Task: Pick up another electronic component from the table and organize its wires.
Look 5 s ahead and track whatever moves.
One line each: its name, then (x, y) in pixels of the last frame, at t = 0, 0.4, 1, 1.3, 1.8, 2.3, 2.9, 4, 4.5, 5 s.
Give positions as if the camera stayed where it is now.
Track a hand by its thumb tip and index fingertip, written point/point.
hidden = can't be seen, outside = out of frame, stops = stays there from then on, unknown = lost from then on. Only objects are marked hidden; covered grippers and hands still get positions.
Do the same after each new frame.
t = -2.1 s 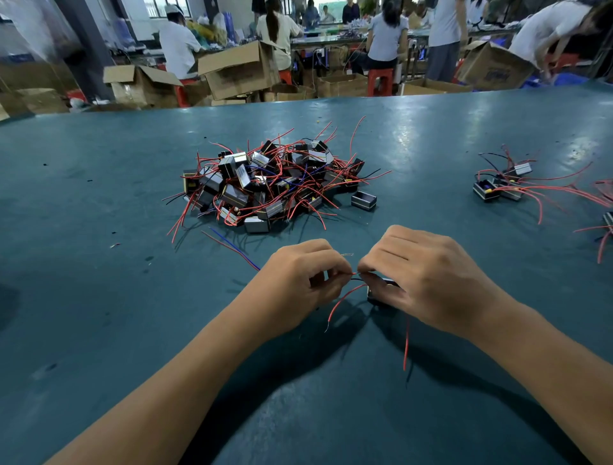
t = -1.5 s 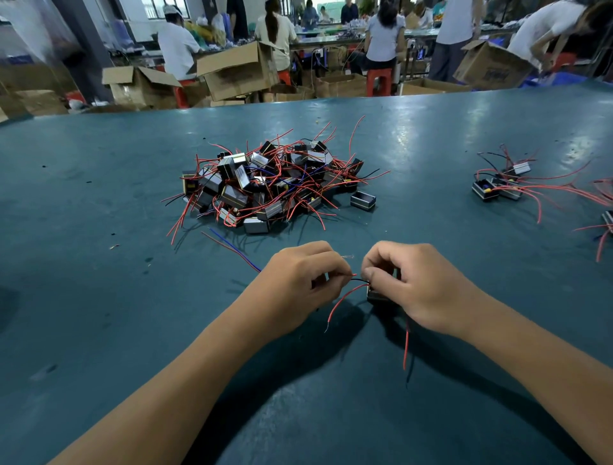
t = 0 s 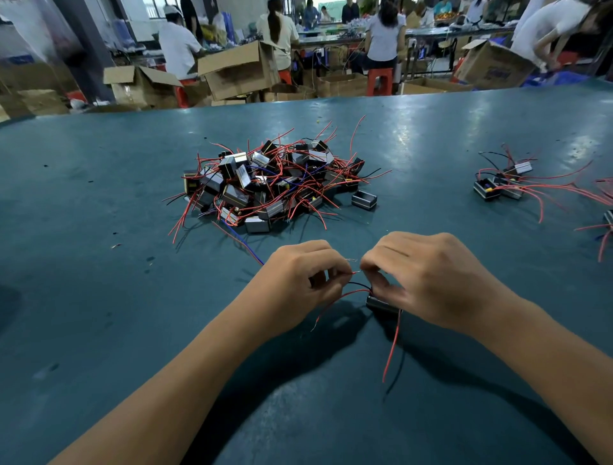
black component with long blue and brown wires: hidden hidden (315, 290) hidden hidden hidden hidden hidden (323, 306) (320, 305)
left hand: (341, 276)/(345, 275) (340, 272)/(343, 276) (335, 264)/(339, 251) (339, 267)/(342, 266) (343, 271)/(346, 272) (344, 274)/(347, 276) (351, 274)/(351, 283) (354, 272)/(354, 281) (350, 266)/(352, 282) (348, 268)/(352, 286)
right hand: (373, 262)/(377, 268) (365, 269)/(366, 280) (367, 256)/(355, 248) (365, 272)/(360, 263) (368, 268)/(367, 261) (370, 268)/(371, 270) (361, 275)/(367, 281) (365, 273)/(367, 283) (370, 275)/(365, 268) (367, 259)/(371, 269)

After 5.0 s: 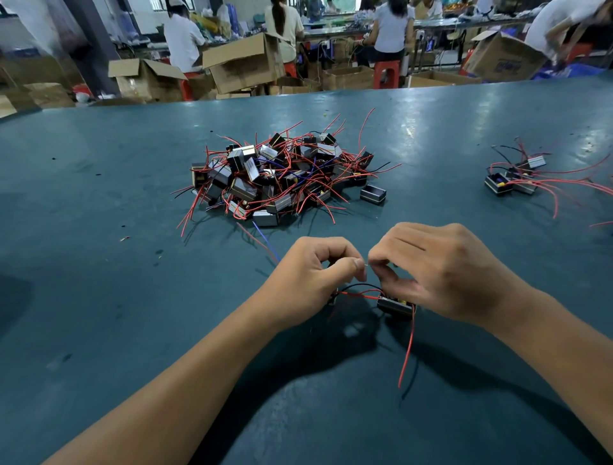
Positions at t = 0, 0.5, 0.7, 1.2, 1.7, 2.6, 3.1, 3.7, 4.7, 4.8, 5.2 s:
black component with long blue and brown wires: (330, 297) (330, 294) (330, 296) (330, 302) (330, 300) (330, 300) (331, 299) (329, 295) (330, 297) (329, 294) (315, 287)
left hand: (359, 260)/(364, 279) (355, 253)/(358, 270) (357, 255)/(360, 273) (364, 263)/(363, 275) (356, 256)/(358, 273) (359, 256)/(361, 273) (363, 257)/(359, 269) (356, 251)/(355, 266) (362, 257)/(359, 268) (358, 251)/(357, 262) (336, 234)/(343, 247)
right hand: (378, 252)/(382, 262) (387, 243)/(386, 247) (377, 252)/(374, 251) (372, 261)/(377, 273) (377, 258)/(373, 258) (379, 258)/(373, 257) (370, 257)/(376, 264) (379, 252)/(379, 249) (368, 261)/(379, 269) (368, 252)/(373, 261) (361, 301)/(357, 292)

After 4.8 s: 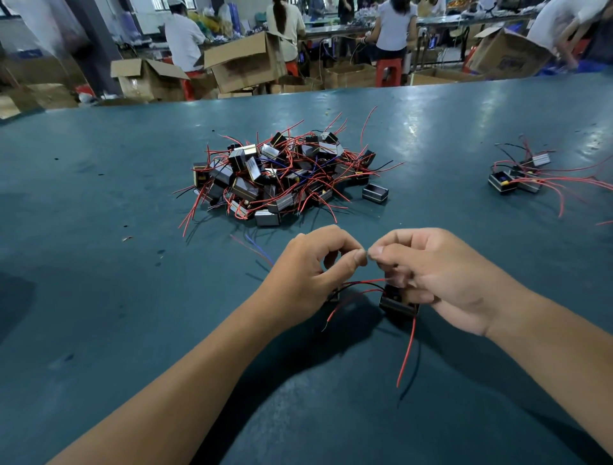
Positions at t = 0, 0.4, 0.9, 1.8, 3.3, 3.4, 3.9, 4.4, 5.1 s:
black component with red and black wires and yellow part: (399, 301) (398, 296) (411, 300) hidden hidden hidden (413, 295) hidden hidden
black component with long blue and brown wires: (330, 294) (317, 288) (319, 289) (316, 302) hidden hidden (322, 303) stops
left hand: (360, 252)/(359, 263) (337, 234)/(344, 247) (332, 260)/(337, 262) (333, 270)/(327, 274) (364, 273)/(362, 270) (356, 267)/(356, 269) (346, 251)/(344, 258) (350, 251)/(347, 258) (351, 251)/(350, 248)
right hand: (370, 253)/(376, 262) (363, 302)/(359, 293) (386, 283)/(389, 283) (362, 275)/(367, 277) (368, 241)/(368, 223) (362, 239)/(361, 219) (371, 234)/(365, 241) (361, 241)/(360, 247) (357, 243)/(359, 249)

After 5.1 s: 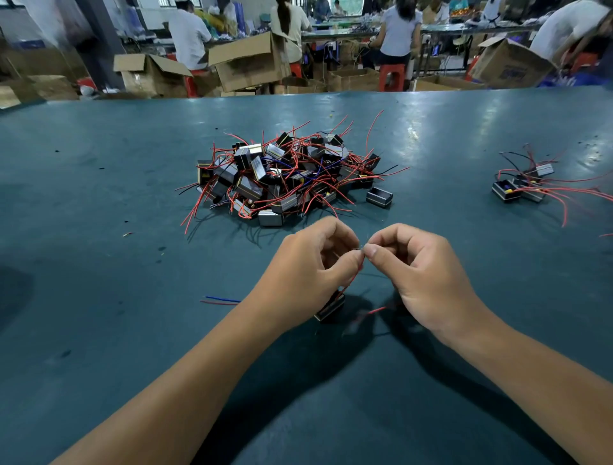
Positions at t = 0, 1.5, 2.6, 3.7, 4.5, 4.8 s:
black component with long blue and brown wires: (329, 305) (328, 304) (338, 311) (338, 308) (339, 308) (343, 305)
left hand: (357, 254)/(356, 250) (360, 271)/(354, 271) (361, 264)/(361, 257) (352, 251)/(352, 255) (364, 266)/(355, 262) (366, 259)/(358, 269)
right hand: (363, 245)/(365, 252) (361, 269)/(366, 277) (369, 268)/(369, 276) (365, 264)/(374, 273) stops

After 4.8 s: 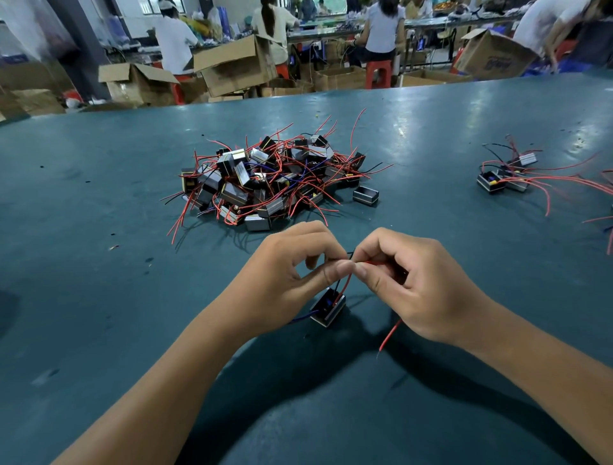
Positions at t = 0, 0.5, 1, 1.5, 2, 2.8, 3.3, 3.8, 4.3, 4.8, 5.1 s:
black component with red and black wires and yellow part: hidden hidden hidden (390, 305) (394, 307) (392, 309) (410, 310) (410, 314) (406, 321) stops
black component with long blue and brown wires: (328, 308) (329, 308) (329, 307) (329, 307) (329, 310) (329, 312) (325, 297) (329, 299) (335, 299) stops
left hand: (348, 261)/(342, 271) (349, 252)/(348, 270) (349, 252)/(342, 276) (336, 263)/(346, 274) (351, 276)/(341, 290) (354, 274)/(356, 273) (349, 253)/(347, 268) (343, 247)/(352, 261) (343, 248)/(352, 261) (348, 253)/(353, 267) (352, 253)/(355, 267)
right hand: (351, 265)/(357, 272) (353, 265)/(358, 274) (348, 267)/(354, 276) (354, 261)/(360, 269) (359, 263)/(367, 275) (356, 281)/(352, 267) (371, 251)/(369, 259) (373, 244)/(362, 248) (365, 246)/(353, 250) (363, 248)/(355, 249) (357, 246)/(356, 248)

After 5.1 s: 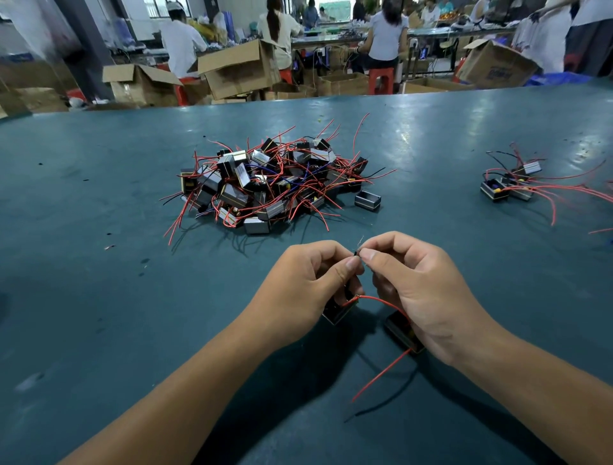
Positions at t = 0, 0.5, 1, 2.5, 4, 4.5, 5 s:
black component with red and black wires and yellow part: (404, 332) (403, 331) (400, 331) (395, 324) (401, 331) (400, 332) (400, 325)
left hand: (354, 259)/(356, 274) (355, 265)/(351, 272) (355, 267)/(349, 273) (344, 248)/(337, 277) (338, 262)/(340, 257) (342, 263)/(338, 261) (339, 250)/(339, 272)
right hand: (359, 252)/(358, 254) (370, 253)/(357, 256) (355, 255)/(353, 258) (345, 267)/(347, 276) (346, 269)/(349, 280) (346, 272)/(348, 283) (348, 264)/(350, 276)

